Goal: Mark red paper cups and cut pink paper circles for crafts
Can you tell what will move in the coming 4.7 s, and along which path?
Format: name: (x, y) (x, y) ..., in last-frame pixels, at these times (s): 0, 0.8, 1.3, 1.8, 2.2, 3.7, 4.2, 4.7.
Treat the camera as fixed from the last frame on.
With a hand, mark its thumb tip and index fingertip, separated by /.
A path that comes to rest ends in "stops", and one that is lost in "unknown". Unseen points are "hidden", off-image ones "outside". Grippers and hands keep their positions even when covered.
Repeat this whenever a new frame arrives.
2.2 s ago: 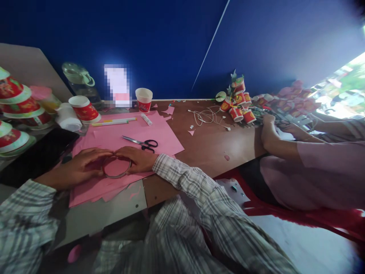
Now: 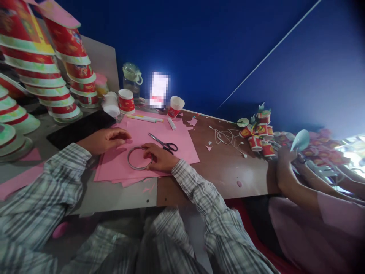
white pen with yellow end: (148, 118) (148, 118) (148, 118) (148, 118) (148, 118) (167, 120) (182, 150) (167, 162)
left hand: (125, 142)/(129, 137) (132, 164)/(139, 145) unknown
right hand: (148, 169)/(145, 157) (147, 167)/(144, 157) (148, 166)/(144, 152) (175, 128)/(177, 124) (162, 119)/(162, 115) (169, 126)/(164, 116) (184, 148)/(174, 148) (164, 162)/(162, 157)

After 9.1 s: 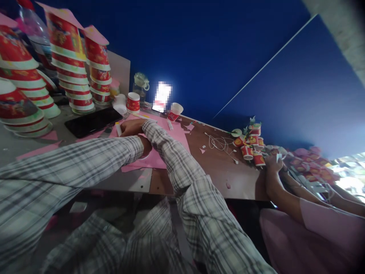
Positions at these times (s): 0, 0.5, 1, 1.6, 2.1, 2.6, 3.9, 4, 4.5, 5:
metal ring: hidden hidden hidden (145, 150) (145, 150) (140, 129) (182, 137) (182, 139) (185, 139) (194, 135)
white pen with yellow end: (119, 129) hidden hidden (151, 128) (169, 134) (181, 135) (191, 138) (191, 138) (193, 139) (171, 138)

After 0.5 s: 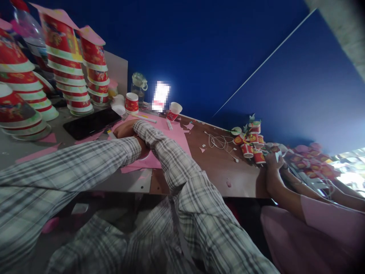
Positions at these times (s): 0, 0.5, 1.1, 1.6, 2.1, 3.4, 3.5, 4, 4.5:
metal ring: hidden hidden (144, 150) (144, 151) (138, 130) (182, 137) (181, 138) (184, 139) (192, 135)
white pen with yellow end: hidden hidden (150, 128) (168, 134) (180, 135) (191, 137) (190, 137) (192, 138) (170, 138)

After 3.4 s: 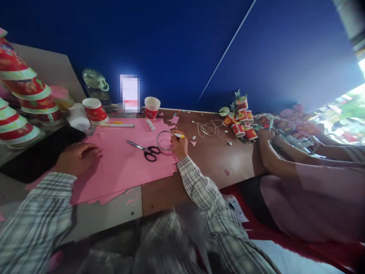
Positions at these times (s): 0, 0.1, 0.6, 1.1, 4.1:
metal ring: (166, 141) (166, 142) (169, 141) (177, 138) (177, 138)
white pen with yellow end: (177, 135) (177, 136) (179, 136) (153, 145) (167, 134)
black-handled scissors: (145, 150) (145, 150) (145, 150) (145, 150) (160, 143)
left hand: (99, 151)/(98, 149) (99, 152)/(101, 150) (104, 159)/(101, 147) (105, 161)/(104, 150) unknown
right hand: (173, 135)/(173, 133) (173, 135)/(173, 133) (177, 137)/(177, 132) (150, 153)/(150, 140) (162, 146)/(161, 136)

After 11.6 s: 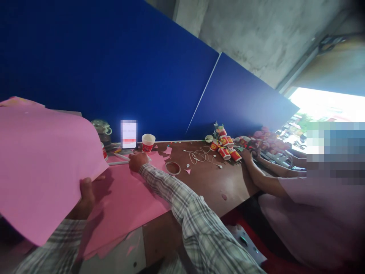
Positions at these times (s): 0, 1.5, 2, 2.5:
right hand: (131, 161)/(132, 159) (128, 154)/(131, 152) (160, 163)/(160, 160) (157, 182)/(158, 179)

